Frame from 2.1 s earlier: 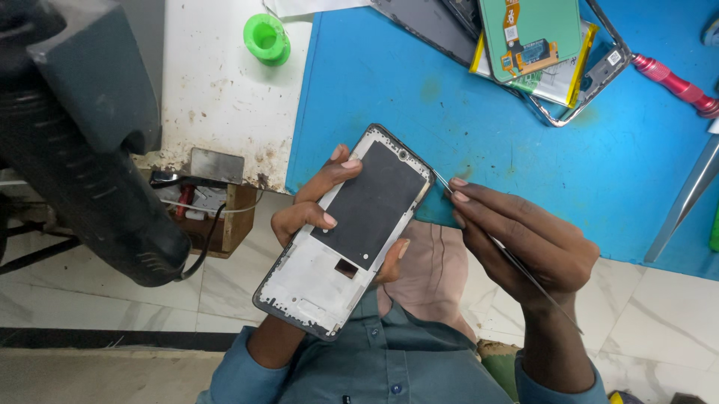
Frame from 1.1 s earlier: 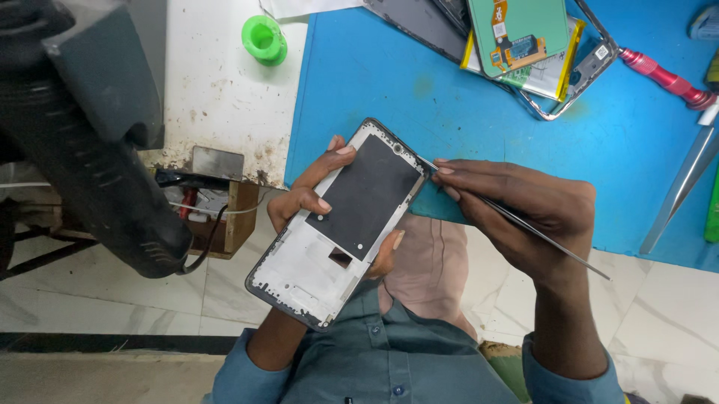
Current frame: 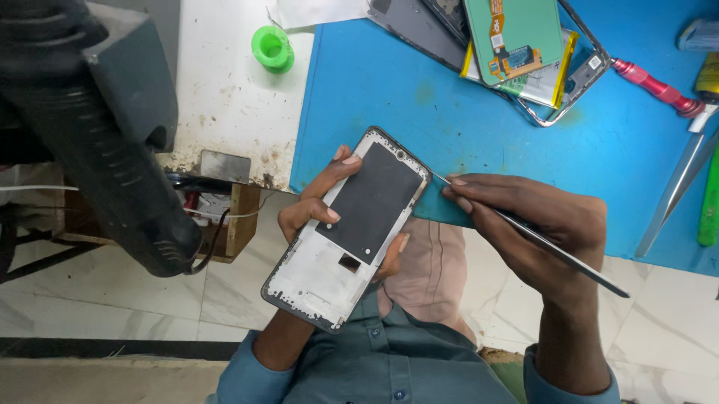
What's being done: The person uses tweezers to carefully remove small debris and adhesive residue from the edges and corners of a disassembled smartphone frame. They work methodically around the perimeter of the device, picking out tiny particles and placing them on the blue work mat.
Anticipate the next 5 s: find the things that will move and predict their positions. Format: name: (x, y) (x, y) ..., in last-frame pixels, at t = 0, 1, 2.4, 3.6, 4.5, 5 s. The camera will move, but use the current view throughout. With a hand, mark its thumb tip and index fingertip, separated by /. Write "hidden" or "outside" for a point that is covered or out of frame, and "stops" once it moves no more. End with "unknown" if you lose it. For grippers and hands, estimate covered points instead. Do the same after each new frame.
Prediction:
disassembled smartphone frame: (347, 229) (342, 225) (428, 304) (433, 304) (374, 289) (388, 308)
long metal tweezers: (528, 231) (516, 207) (550, 271) (546, 253) (601, 257) (542, 278)
left hand: (404, 224)/(359, 184) (396, 229)/(366, 171) (450, 289)/(416, 310) (477, 302)/(433, 302) (442, 300)/(361, 267) (432, 334)/(383, 298)
right hand: (463, 199)/(461, 178) (449, 186)/(443, 165) (489, 212)/(511, 198) (496, 201)/(536, 194) (587, 203)/(571, 216) (489, 235)/(509, 223)

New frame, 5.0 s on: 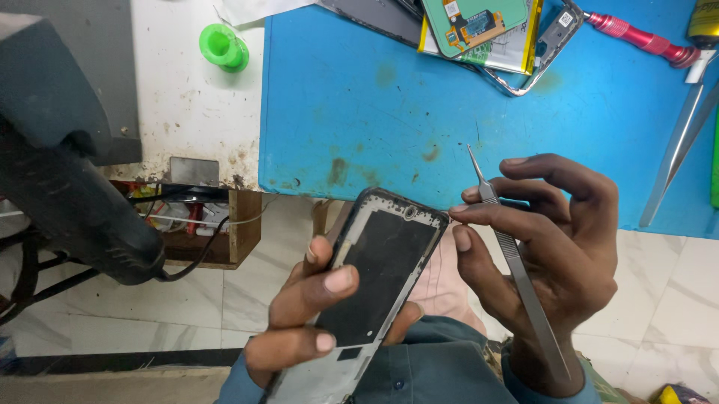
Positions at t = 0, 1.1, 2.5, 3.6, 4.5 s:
disassembled smartphone frame: (362, 305) (417, 261) (378, 257) (378, 256) (344, 237)
long metal tweezers: (515, 260) (499, 252) (500, 261) (510, 247) (503, 219)
left hand: (414, 329)/(351, 295) (417, 297)/(387, 352) (422, 240)/(393, 231) (418, 234)/(376, 241) (403, 235)/(336, 202)
right hand: (456, 219)/(474, 204) (452, 206)/(467, 191) (452, 214)/(462, 196) (448, 204)/(453, 180) (431, 186)/(431, 160)

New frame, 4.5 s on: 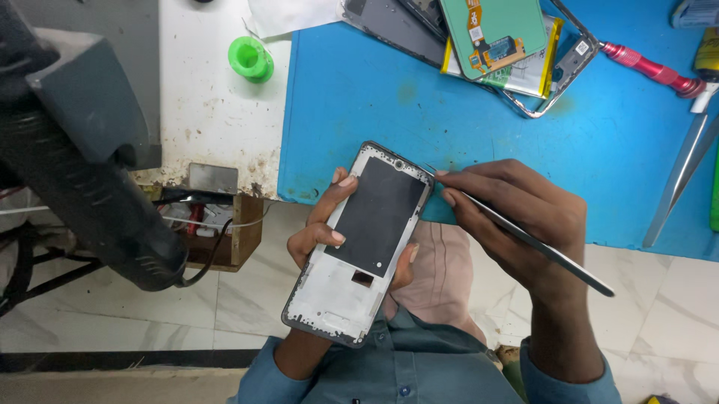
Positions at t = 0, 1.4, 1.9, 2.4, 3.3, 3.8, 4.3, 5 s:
long metal tweezers: (515, 229) (514, 276) (508, 280) (497, 281) (486, 271) (536, 262) (509, 277) (503, 271)
left hand: (413, 241)/(355, 209) (408, 276)/(348, 237) (409, 277)/(347, 238) (411, 277)/(348, 237) (412, 276)/(348, 236) (412, 276)/(349, 238) (412, 282)/(350, 234) (411, 276)/(349, 231)
right hand: (445, 196)/(446, 171) (459, 232)/(467, 217) (452, 231)/(460, 217) (447, 233)/(454, 223) (450, 227)/(451, 227) (503, 214)/(511, 205) (454, 228)/(466, 216) (450, 225)/(460, 213)

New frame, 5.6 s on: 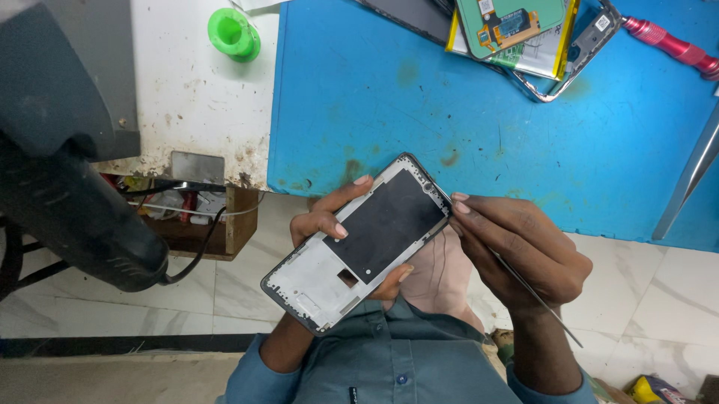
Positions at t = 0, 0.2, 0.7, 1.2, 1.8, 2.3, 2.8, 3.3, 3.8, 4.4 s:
long metal tweezers: (506, 265) (506, 266) (497, 267) (500, 265) (504, 262) (501, 262) (487, 265) (504, 258) (507, 260) (487, 262)
right hand: (453, 215)/(464, 203) (450, 214)/(462, 202) (446, 213)/(455, 207) (446, 215)/(458, 204) (447, 216)/(466, 202) (445, 213)/(462, 202) (445, 210)/(446, 208) (463, 205)/(475, 201) (454, 207)/(466, 196) (436, 213)/(446, 211)

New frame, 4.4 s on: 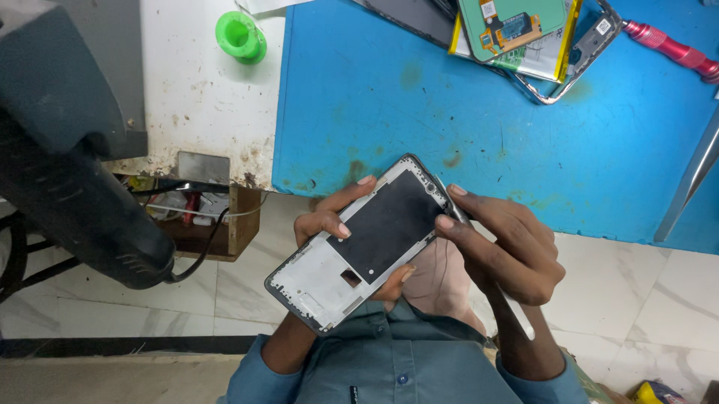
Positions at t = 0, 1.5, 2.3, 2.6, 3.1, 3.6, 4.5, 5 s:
long metal tweezers: (488, 263) (497, 261) (498, 261) (497, 260) (501, 260) (499, 260) (541, 307) (509, 261)
right hand: (438, 214)/(448, 213) (444, 210)/(456, 199) (445, 206)/(458, 195) (447, 207)/(462, 199) (445, 206)/(461, 192) (446, 208)/(462, 197) (490, 254)/(482, 208) (463, 222)/(477, 203)

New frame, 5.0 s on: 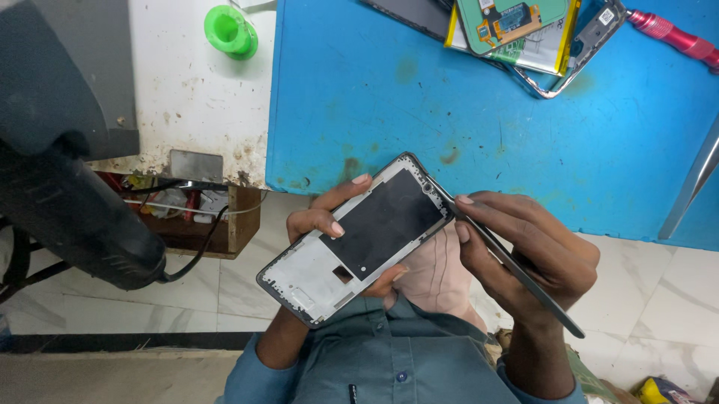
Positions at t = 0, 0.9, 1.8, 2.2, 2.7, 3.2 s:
long metal tweezers: (503, 255) (484, 252) (478, 252) (478, 241) (480, 237) (472, 227)
right hand: (457, 215)/(470, 195) (448, 208)/(455, 194) (439, 205)/(438, 184) (434, 201)/(435, 177) (436, 201)/(434, 177) (425, 193)/(428, 171)

